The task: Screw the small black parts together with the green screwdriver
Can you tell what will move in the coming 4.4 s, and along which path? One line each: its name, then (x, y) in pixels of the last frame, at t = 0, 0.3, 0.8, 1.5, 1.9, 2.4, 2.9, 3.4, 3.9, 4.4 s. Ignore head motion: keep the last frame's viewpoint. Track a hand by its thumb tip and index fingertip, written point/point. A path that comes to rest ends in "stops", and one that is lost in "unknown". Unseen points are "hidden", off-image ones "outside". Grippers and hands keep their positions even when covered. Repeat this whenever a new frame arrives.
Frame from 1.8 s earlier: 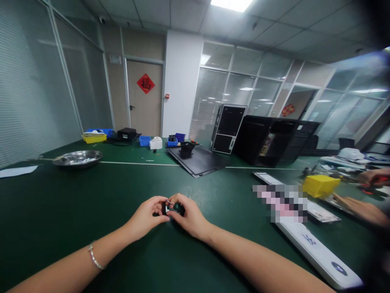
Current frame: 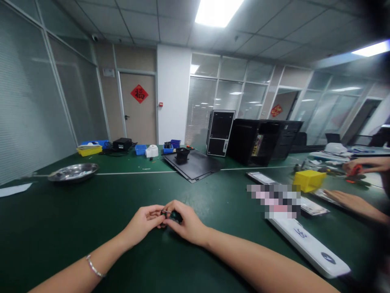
small black part with green and white details: (166, 216) (161, 214) (161, 207) (158, 210) (160, 211) (160, 210) (155, 206) (159, 205) (158, 209) (160, 213)
left hand: (167, 217)/(170, 213) (165, 212)/(166, 205) (160, 208)/(167, 202) (163, 211)/(167, 207) (163, 213)/(167, 208) (164, 213)/(165, 207) (159, 207)/(158, 201) (159, 209)/(165, 200) (162, 211)/(167, 206) (163, 214)/(168, 210)
right hand: (166, 221)/(167, 218) (169, 214)/(170, 212) (172, 213)/(166, 209) (171, 215)/(164, 213) (171, 216)/(165, 215) (170, 215)/(165, 213) (170, 215)/(164, 212) (171, 214)/(165, 210) (171, 213)/(166, 212) (170, 215)/(165, 215)

